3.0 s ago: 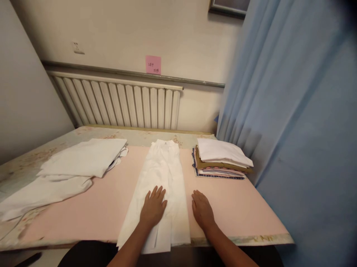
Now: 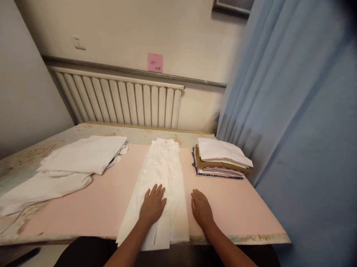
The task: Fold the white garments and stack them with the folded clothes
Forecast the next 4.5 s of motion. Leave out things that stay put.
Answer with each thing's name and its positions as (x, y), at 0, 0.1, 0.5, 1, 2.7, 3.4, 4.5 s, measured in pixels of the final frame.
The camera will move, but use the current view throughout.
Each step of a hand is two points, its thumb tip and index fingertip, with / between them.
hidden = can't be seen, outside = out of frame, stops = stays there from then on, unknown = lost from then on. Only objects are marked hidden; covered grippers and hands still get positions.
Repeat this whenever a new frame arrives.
right hand: (195, 200)/(191, 194) (195, 200)/(191, 194) (195, 200)/(191, 194) (195, 200)/(191, 194) (183, 198)/(186, 203) (185, 204)/(186, 205) (183, 209)/(184, 209)

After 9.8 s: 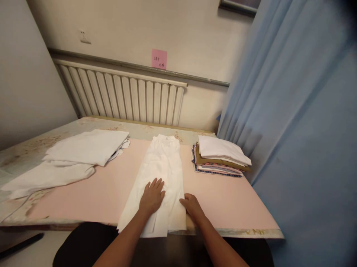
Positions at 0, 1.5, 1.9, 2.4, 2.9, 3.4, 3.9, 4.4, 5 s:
right hand: (182, 201)/(182, 203) (184, 207)/(178, 203) (184, 209)/(178, 204) (184, 208)/(179, 203) (184, 207)/(179, 203) (184, 208)/(179, 202) (185, 208)/(179, 201) (184, 207)/(179, 201) (184, 203)/(183, 199)

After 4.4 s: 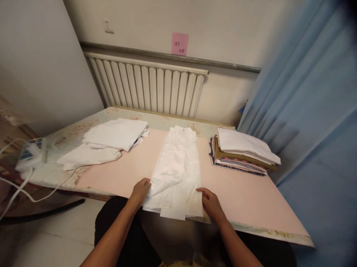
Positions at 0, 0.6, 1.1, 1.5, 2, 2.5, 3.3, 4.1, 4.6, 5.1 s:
left hand: (150, 184)/(152, 185) (162, 165)/(162, 166) (164, 165)/(165, 166) (163, 169)/(166, 165) (164, 168)/(161, 171) (166, 169)/(165, 171) (164, 168)/(167, 166) (165, 167)/(167, 166) (164, 168)/(166, 169) (165, 169)/(164, 170)
right hand: (202, 196)/(197, 189) (201, 192)/(200, 188) (174, 177)/(177, 170) (170, 174)/(171, 171) (174, 171)/(173, 171) stops

